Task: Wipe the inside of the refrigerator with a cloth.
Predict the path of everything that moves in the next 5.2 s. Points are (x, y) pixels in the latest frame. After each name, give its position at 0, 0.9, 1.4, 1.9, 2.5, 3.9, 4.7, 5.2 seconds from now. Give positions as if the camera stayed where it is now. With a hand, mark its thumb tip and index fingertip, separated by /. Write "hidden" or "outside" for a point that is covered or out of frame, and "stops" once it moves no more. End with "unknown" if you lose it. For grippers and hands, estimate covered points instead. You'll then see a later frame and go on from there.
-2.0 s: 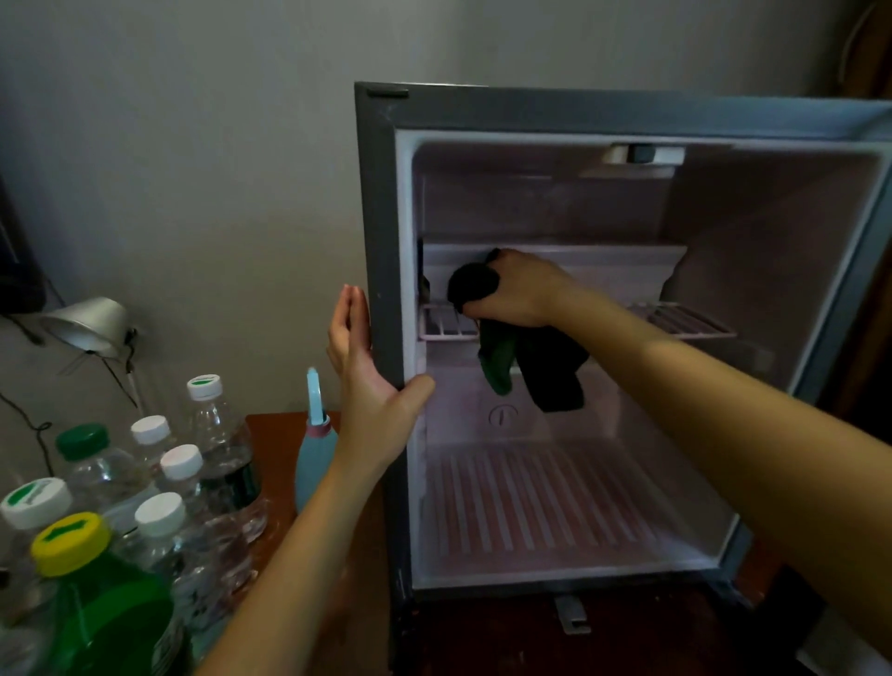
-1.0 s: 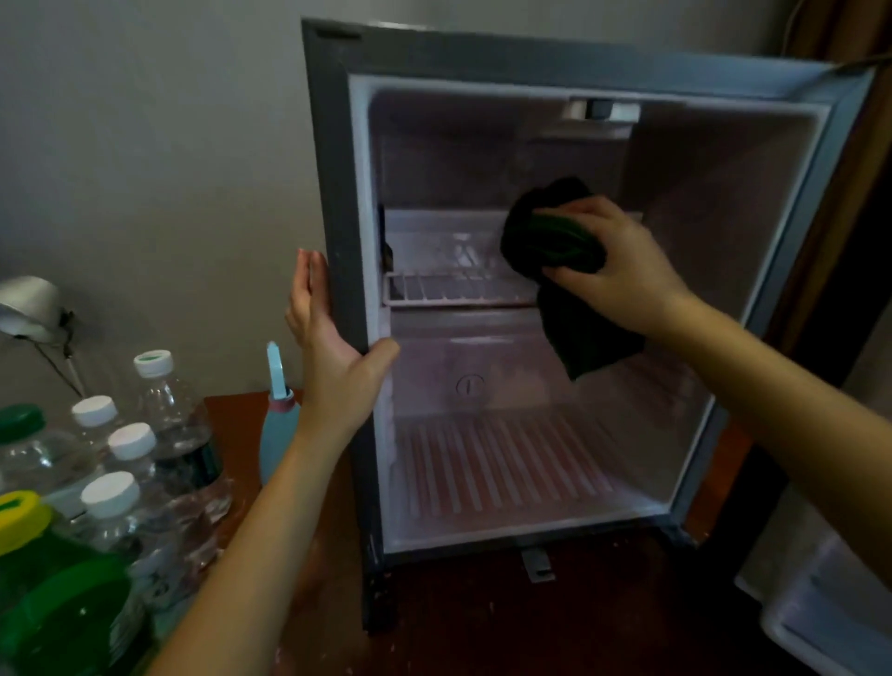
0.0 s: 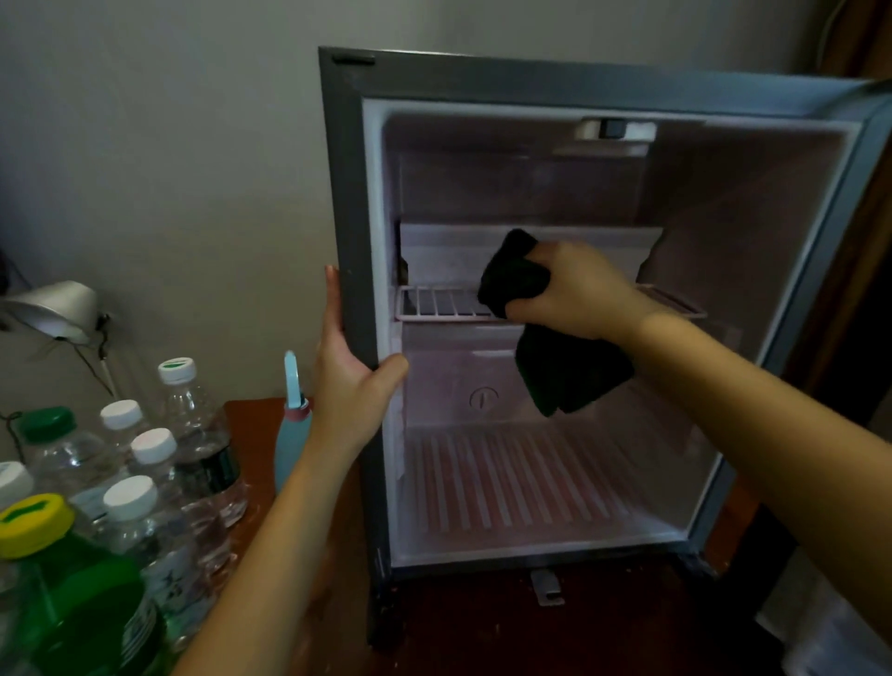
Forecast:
dark green cloth: (551, 339) (586, 330) (588, 328) (657, 290) (686, 366) (576, 292) (507, 245) (403, 240)
left hand: (400, 351)/(341, 273) (401, 354)/(338, 274) (406, 350)/(345, 276) (409, 351)/(351, 274) (404, 354)/(349, 278) (404, 351)/(351, 279) (418, 349)/(352, 285) (403, 356)/(365, 294)
right hand: (503, 303)/(513, 282) (536, 292)/(551, 273) (540, 297)/(555, 278) (631, 242)/(640, 224) (623, 319)/(650, 302) (543, 256)/(544, 222) (524, 208)/(535, 181) (405, 202)/(410, 193)

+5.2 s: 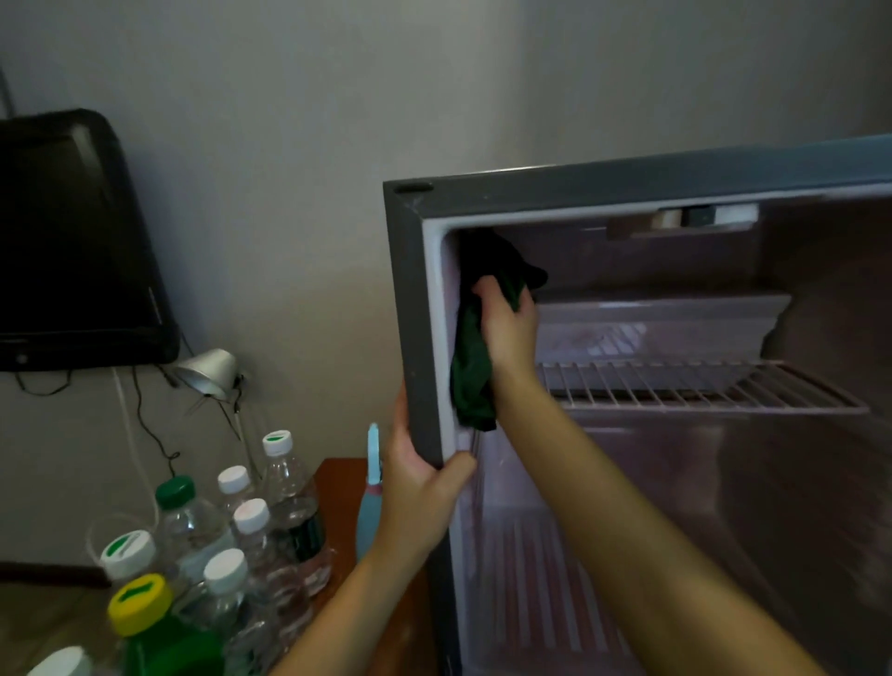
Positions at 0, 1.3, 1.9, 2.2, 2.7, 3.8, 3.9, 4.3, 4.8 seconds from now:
dark green cloth: (477, 323) (493, 432) (497, 438) (495, 333) (499, 385) (494, 398) (495, 410) (488, 412) (507, 413)
left hand: (471, 451)/(436, 382) (484, 425)/(438, 376) (483, 423)/(435, 380) (470, 451)/(428, 378) (484, 442)/(432, 376) (477, 441)/(437, 381) (477, 442)/(436, 379) (477, 429)/(437, 378) (481, 433)/(430, 377)
right hand: (477, 288)/(483, 276) (469, 372)/(469, 370) (464, 366)/(454, 337) (477, 268)/(480, 253) (468, 335)/(463, 284) (468, 357)/(460, 264) (469, 379)/(458, 284) (466, 404)/(457, 309) (484, 342)/(482, 352)

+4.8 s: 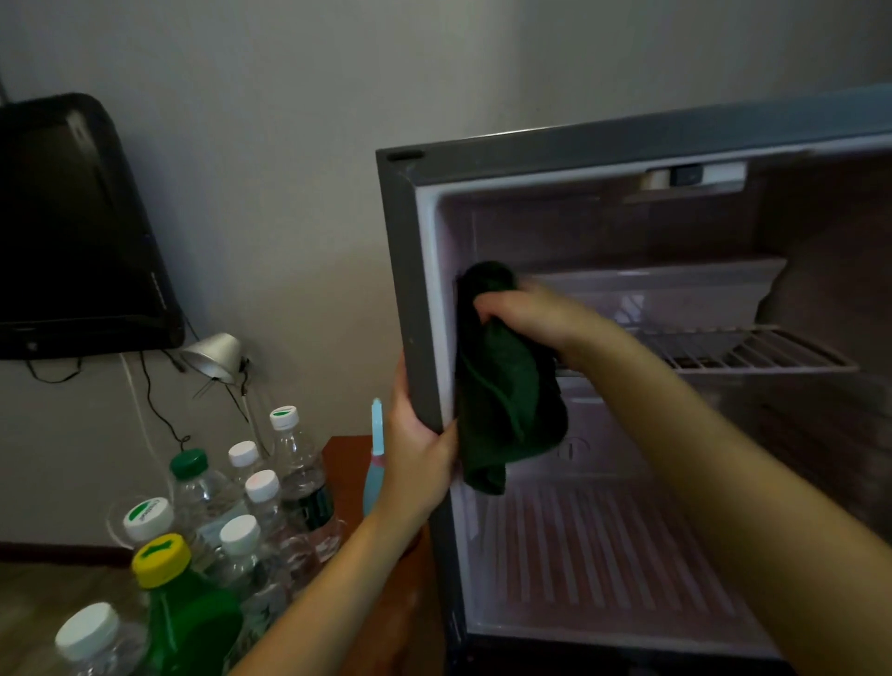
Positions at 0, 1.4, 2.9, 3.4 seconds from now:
dark green cloth: (505, 379) (515, 352) (660, 468) (680, 335)
left hand: (479, 398)/(430, 347) (473, 415)/(422, 349) (671, 368)/(650, 370) (776, 251)/(684, 251)
right hand: (481, 312)/(479, 321) (497, 306)/(493, 320) (657, 386)/(647, 345) (697, 419)/(726, 340)

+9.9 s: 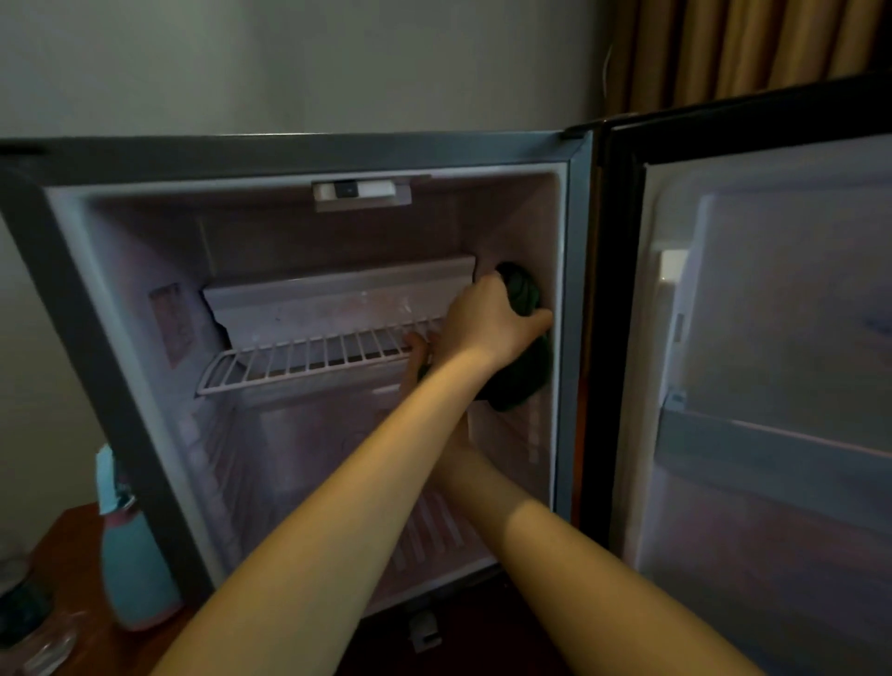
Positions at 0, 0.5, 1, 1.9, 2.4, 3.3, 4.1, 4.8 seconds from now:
dark green cloth: (520, 355) (405, 364) (368, 371) (428, 292) (423, 304) (406, 304) (368, 301) (403, 302)
left hand: (546, 305)/(506, 295) (341, 299)/(344, 292) (297, 324)/(297, 313) (327, 328)/(336, 319) (303, 357)/(304, 365) (309, 369)/(324, 374) (307, 376)/(327, 376) (303, 379)/(325, 375)

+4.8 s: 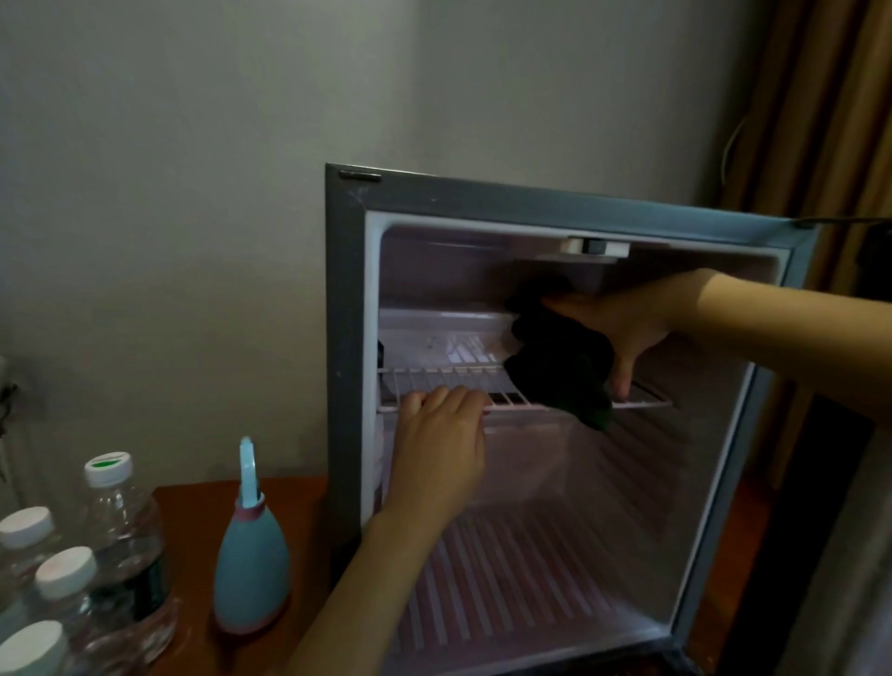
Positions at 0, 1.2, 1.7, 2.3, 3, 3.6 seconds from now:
dark green cloth: (557, 351) (495, 335) (415, 335) (440, 336) (523, 342) (455, 331)
right hand: (606, 398)/(541, 292) (478, 332)/(482, 293) (391, 332)/(392, 297) (412, 340)/(415, 296) (506, 333)/(499, 299) (441, 312)/(433, 281)

